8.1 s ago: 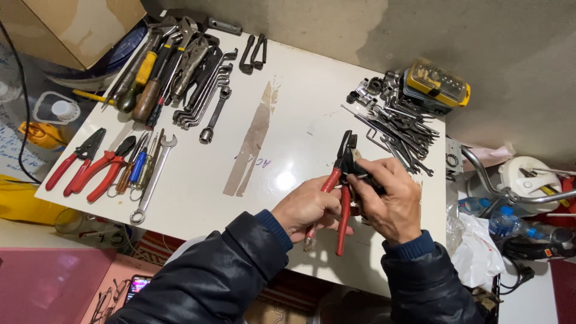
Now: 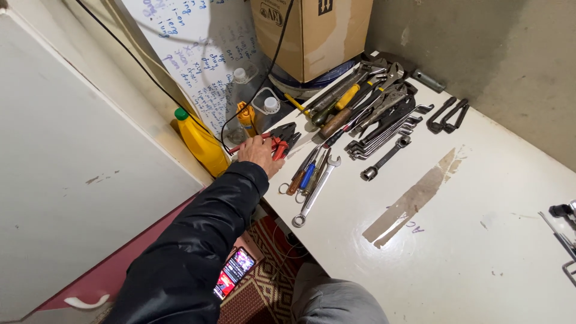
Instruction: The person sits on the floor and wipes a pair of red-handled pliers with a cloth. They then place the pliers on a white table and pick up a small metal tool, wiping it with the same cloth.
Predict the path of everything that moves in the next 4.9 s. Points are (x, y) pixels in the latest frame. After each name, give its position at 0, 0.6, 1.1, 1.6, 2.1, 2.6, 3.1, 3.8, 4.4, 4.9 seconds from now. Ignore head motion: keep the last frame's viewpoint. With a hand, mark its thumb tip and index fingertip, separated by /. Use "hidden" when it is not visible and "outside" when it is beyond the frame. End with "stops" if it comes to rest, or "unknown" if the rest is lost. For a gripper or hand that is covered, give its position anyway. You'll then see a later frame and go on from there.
red-handled pliers: (275, 146) (282, 147) (280, 158) stops
silver combination wrench: (317, 191) (317, 191) (325, 180) (312, 178) (301, 188) stops
left hand: (280, 161)/(267, 140) (285, 162)/(271, 135) (325, 192)/(318, 166) (308, 184)/(307, 163) (415, 234)/(417, 216) (572, 288)/outside (550, 301)/(558, 307) (561, 313)/(564, 323) (568, 320)/outside outside

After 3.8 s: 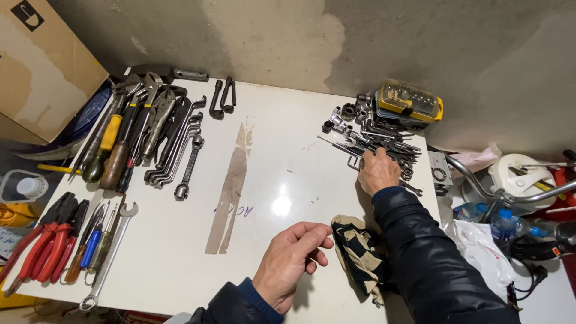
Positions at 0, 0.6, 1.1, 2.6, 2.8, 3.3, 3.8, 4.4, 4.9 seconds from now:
black and beige checkered cloth: (360, 257) (360, 257) (360, 257) (360, 257) (360, 257) (360, 257) (349, 242) (344, 247) (361, 236)
thin metal rod tool: (338, 146) (338, 146) (336, 145) (329, 144) (333, 152) (329, 207) (327, 190) (365, 208) (361, 228)
left hand: (322, 231)/(331, 235) (327, 233)/(337, 237) (331, 236)/(339, 239) (326, 237)/(334, 241) (321, 234)/(324, 229) (312, 230)/(322, 221) (317, 227)/(325, 221) (333, 243)/(340, 243) (333, 259)/(338, 258)
right hand: (366, 162)/(367, 159) (362, 160)/(358, 153) (360, 159)/(357, 154) (349, 159)/(348, 154) (351, 157)/(345, 154) (344, 192)/(335, 190) (349, 270)/(336, 238) (344, 229)/(336, 212) (367, 207)/(363, 204)

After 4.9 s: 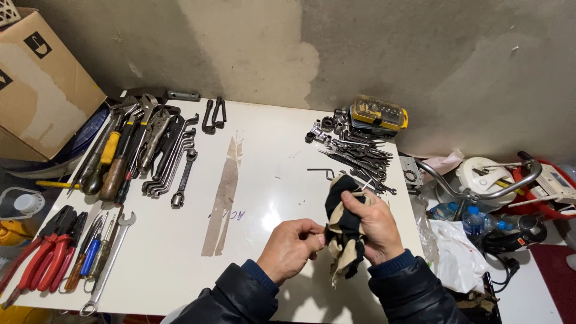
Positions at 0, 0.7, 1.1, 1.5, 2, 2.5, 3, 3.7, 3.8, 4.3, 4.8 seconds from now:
black and beige checkered cloth: (345, 225) (348, 214) (330, 220) (348, 208) (326, 216) (371, 202) (341, 218) (345, 220) (361, 211) (336, 238) (339, 237)
thin metal rod tool: (344, 213) (337, 220) (340, 189) (331, 225) (327, 207) (333, 210) (327, 224) (330, 224) (333, 225) (345, 201) (332, 207)
left hand: (322, 242)/(326, 241) (322, 242)/(326, 242) (322, 235)/(322, 240) (324, 237)/(329, 241) (317, 230)/(319, 234) (318, 240)/(319, 246) (317, 238)/(321, 239) (323, 236)/(322, 234) (325, 238)/(325, 237) (323, 233)/(328, 237) (322, 233)/(323, 232)
right hand: (348, 196)/(344, 195) (353, 186)/(350, 194) (347, 208)/(334, 202) (354, 189)/(347, 187) (332, 210)/(325, 205) (391, 180)/(377, 176) (341, 203)/(337, 199) (347, 194)/(342, 188) (364, 183)/(358, 179) (339, 210)/(333, 205) (349, 204)/(339, 205)

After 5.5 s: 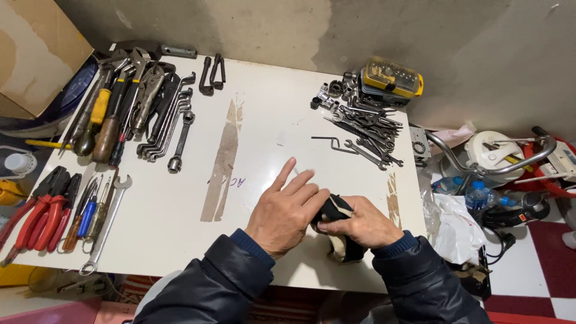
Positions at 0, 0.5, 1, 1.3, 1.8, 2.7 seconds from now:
black and beige checkered cloth: (337, 223) (382, 181) (346, 190) (357, 188) (363, 183) (363, 191)
thin metal rod tool: (304, 183) (303, 165) (329, 193) (337, 193) (340, 197) (343, 199)
left hand: (316, 198)/(325, 190) (282, 190)/(286, 182) (320, 203)/(324, 204) (322, 212)/(322, 212) (323, 216)/(328, 218) (333, 228)/(324, 225)
right hand: (324, 228)/(330, 227) (397, 154)/(389, 155) (347, 168)/(342, 168) (360, 160)/(356, 160) (368, 157)/(366, 156) (366, 168)/(363, 163)

